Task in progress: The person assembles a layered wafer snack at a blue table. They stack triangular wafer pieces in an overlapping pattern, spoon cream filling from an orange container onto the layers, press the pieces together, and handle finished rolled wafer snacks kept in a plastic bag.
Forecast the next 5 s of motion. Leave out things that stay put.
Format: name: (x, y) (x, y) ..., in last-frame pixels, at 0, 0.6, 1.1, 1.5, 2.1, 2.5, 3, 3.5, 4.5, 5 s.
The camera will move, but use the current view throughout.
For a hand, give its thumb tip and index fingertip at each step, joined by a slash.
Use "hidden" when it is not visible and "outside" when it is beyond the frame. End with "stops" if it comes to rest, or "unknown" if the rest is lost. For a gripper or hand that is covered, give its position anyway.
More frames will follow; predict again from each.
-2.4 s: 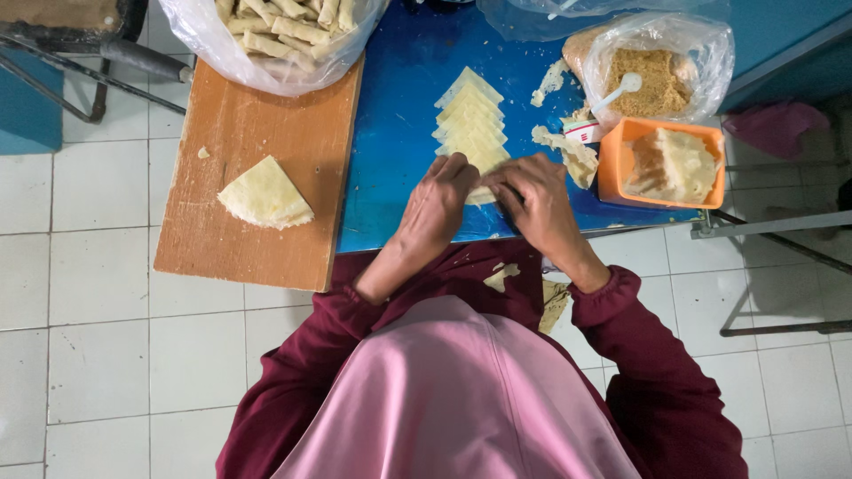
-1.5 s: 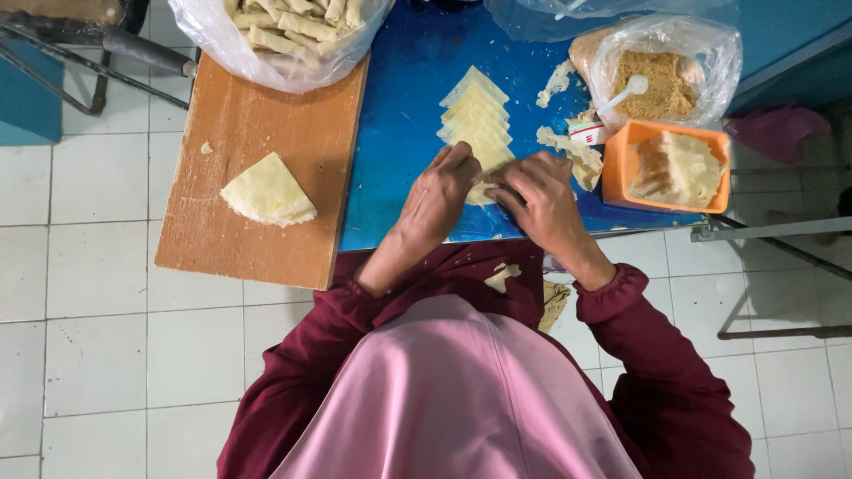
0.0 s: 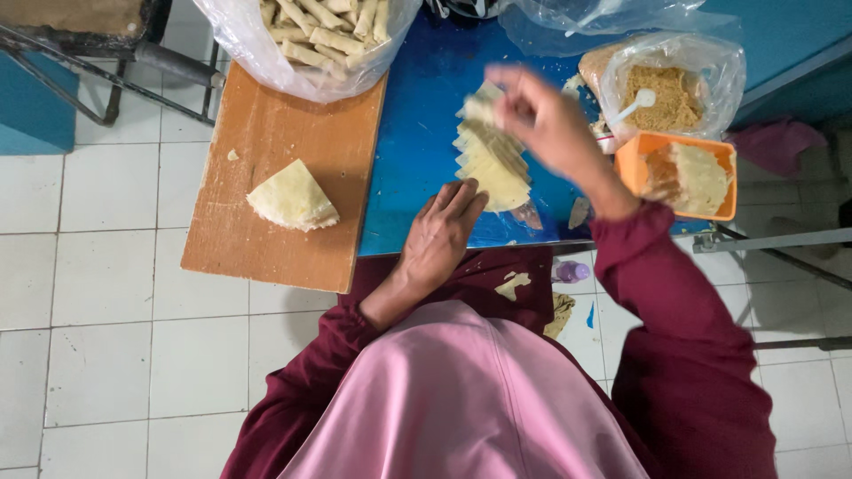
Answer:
white plastic spoon: (632, 106) (627, 109) (668, 97) (682, 107) (678, 108) (533, 173) (519, 191) (595, 155) (675, 114) (675, 114)
left hand: (465, 222)/(481, 194) (471, 203)/(461, 193) (466, 202)/(455, 193) (463, 201)/(460, 197) (462, 199)/(464, 182) (468, 199)/(463, 175) (475, 194)/(473, 170) (479, 209)/(478, 180) (472, 191)/(475, 184) (483, 210)/(481, 191)
right hand: (494, 116)/(492, 76) (640, 100)/(640, 95) (678, 107)/(681, 93) (710, 115)/(708, 114) (710, 123)/(705, 113) (571, 172)/(565, 166) (557, 193)/(551, 189) (640, 172)/(637, 172) (509, 214)/(518, 190) (503, 196)/(507, 189)

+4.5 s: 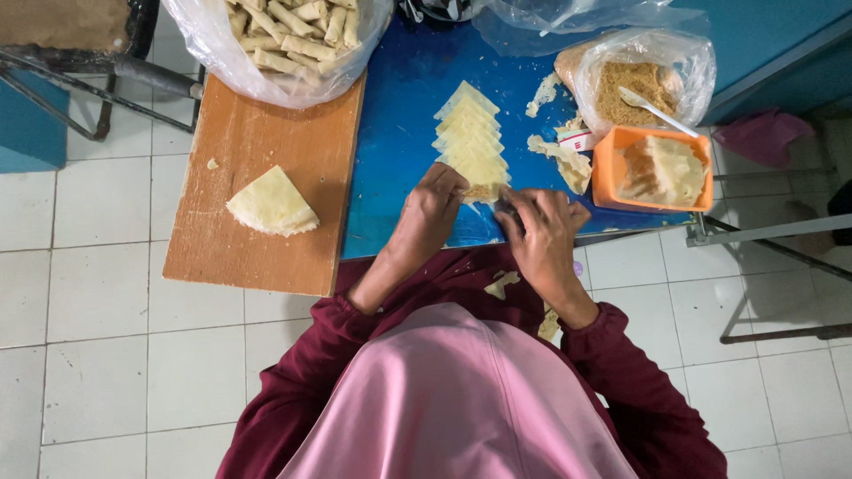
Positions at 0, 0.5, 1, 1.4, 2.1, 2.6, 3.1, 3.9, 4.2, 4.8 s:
white plastic spoon: (654, 110) (654, 110) (654, 110) (654, 110) (654, 110) (654, 110) (654, 110) (642, 105) (657, 102) (503, 180)
pale yellow wafer wrapper: (481, 186) (477, 191) (477, 190) (474, 190) (474, 166) (468, 115) hidden hidden hidden hidden
left hand: (458, 192)/(461, 185) (470, 211)/(467, 193) (460, 187)/(470, 185) (468, 190)/(471, 193) (453, 199)/(462, 177) (448, 212)/(465, 186) (460, 206)/(463, 188) (445, 191)/(437, 186) (439, 189)/(441, 186) (445, 188)/(444, 175)
right hand: (497, 214)/(505, 190) (490, 196)/(494, 189) (484, 192)/(483, 185) (479, 197)/(482, 187) (495, 181)/(476, 157) (475, 122)/(470, 87) (648, 64)/(645, 62) (654, 105)/(653, 98) (669, 105)/(667, 95) (524, 183)/(525, 177)

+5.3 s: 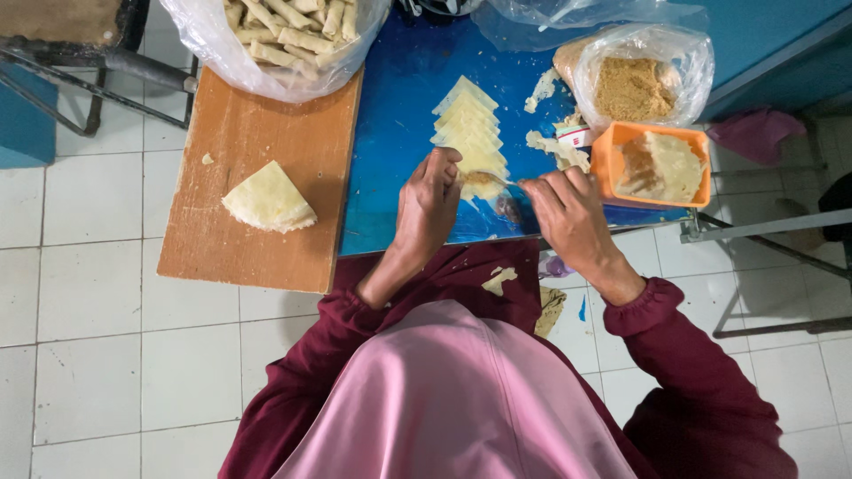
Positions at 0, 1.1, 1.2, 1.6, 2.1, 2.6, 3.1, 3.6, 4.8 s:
white plastic spoon: (498, 181) (651, 94) stops
pale yellow wafer wrapper: (479, 178) (480, 173) (480, 173) (475, 180) (476, 174) (472, 179) (472, 171) (474, 144) (408, 127)
left hand: (456, 181)/(455, 160) (453, 184)/(460, 168) (454, 184)/(461, 171) (459, 197)/(466, 192) (452, 174)/(462, 172) (468, 174)/(463, 174) (452, 165)/(459, 157) (450, 201)/(464, 174) (439, 194)/(455, 172)
right hand: (530, 197)/(522, 184) (509, 215)/(505, 195) (502, 210)/(505, 182) (482, 195)/(489, 180) (486, 176)/(482, 168) (477, 181)/(481, 173) (498, 186)/(488, 170) (500, 149)/(477, 111) (663, 100)/(664, 103)

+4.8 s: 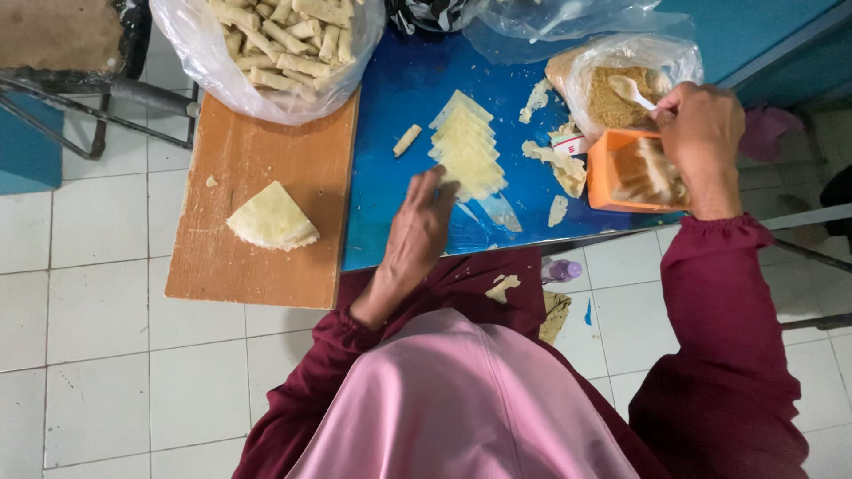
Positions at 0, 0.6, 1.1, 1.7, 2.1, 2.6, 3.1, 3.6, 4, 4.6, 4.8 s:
white plastic spoon: (639, 97) (643, 106) (514, 148) (490, 176) (649, 85) (645, 105) stops
pale yellow wafer wrapper: (406, 140) (413, 137) (393, 109) (349, 47) stops
left hand: (439, 204)/(453, 182) (402, 165)/(412, 130) (326, 23)/outside (442, 188)/(431, 180) (443, 188)/(434, 178) (438, 191)/(443, 183) (460, 176)/(455, 170) (472, 201)/(472, 176) (448, 169)/(459, 162) (469, 166)/(460, 166) (462, 163)/(461, 165)
right hand: (656, 103)/(658, 106) (664, 107)/(659, 95) (541, 150)/(535, 145) (525, 183)/(521, 172) (680, 97)/(676, 98) (503, 187)/(510, 178) (504, 182)/(497, 172) (492, 173)/(495, 168) (486, 168)/(479, 161) (477, 172)/(478, 165) (483, 168)/(480, 158)

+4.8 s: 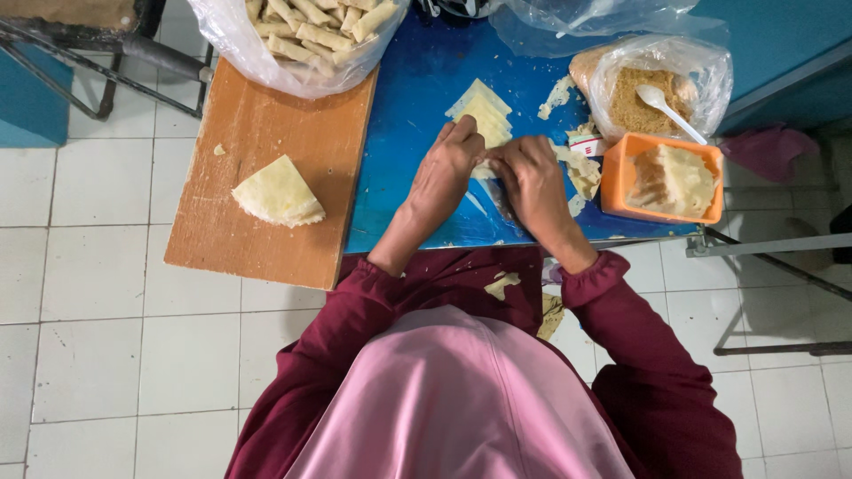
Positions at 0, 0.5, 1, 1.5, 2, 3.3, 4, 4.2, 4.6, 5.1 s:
white plastic spoon: (668, 112) (668, 112) (668, 112) (668, 112) (668, 112) (666, 117) (508, 150) (500, 153) (522, 153) (664, 88)
pale yellow wafer wrapper: (483, 161) (479, 139) (488, 86) hidden hidden hidden hidden hidden hidden hidden
left hand: (474, 156)/(473, 157) (456, 185)/(469, 164) (462, 191)/(476, 171) (465, 195)/(478, 174) (479, 203)/(487, 181) (457, 166)/(456, 155) (455, 160)/(457, 134) (462, 158)/(462, 133) (469, 155)/(470, 131) (463, 161)/(476, 142)
right hand: (495, 162)/(493, 152) (503, 153)/(487, 119) (495, 89)/(490, 45) (360, 10)/outside unknown

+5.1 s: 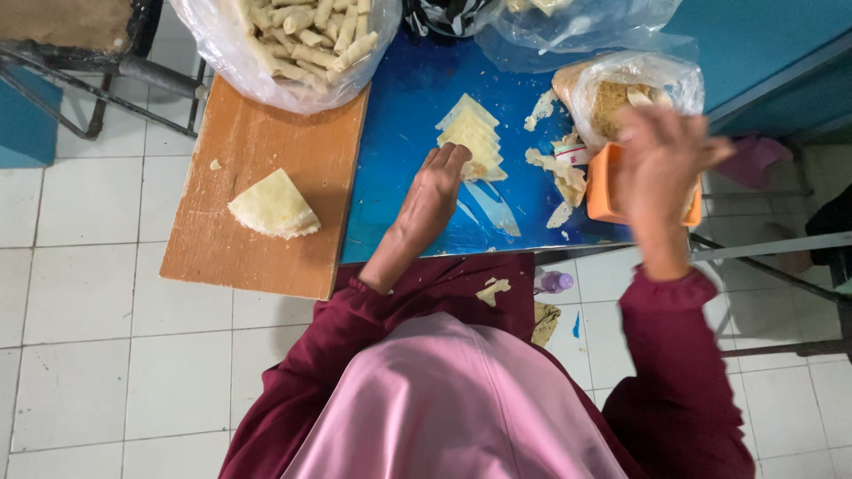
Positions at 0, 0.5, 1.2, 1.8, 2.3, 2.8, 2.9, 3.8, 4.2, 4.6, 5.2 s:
white plastic spoon: (642, 101) (653, 116) stops
pale yellow wafer wrapper: (481, 162) (477, 164) (478, 160) (478, 163) (474, 162) (477, 162) (475, 162) (473, 161) (470, 162) (470, 141) (482, 83)
left hand: (453, 173)/(465, 155) (454, 173)/(467, 158) (458, 157)/(468, 153) (465, 167)/(467, 157) (467, 166)/(467, 151) (470, 153)/(467, 152) (466, 150)/(465, 154) (449, 165)/(454, 162) (446, 180)/(455, 167) (445, 194)/(458, 178) (449, 188)/(461, 171)
right hand: (633, 137)/(619, 129) (483, 189)/(492, 164) (485, 160)/(484, 154) (502, 166)/(481, 157) (479, 158)/(482, 153) (477, 155)/(480, 148) (482, 160)/(480, 151) (483, 164)/(484, 158) (493, 167)/(488, 158) (510, 152)/(472, 117) (488, 71)/(478, 37)

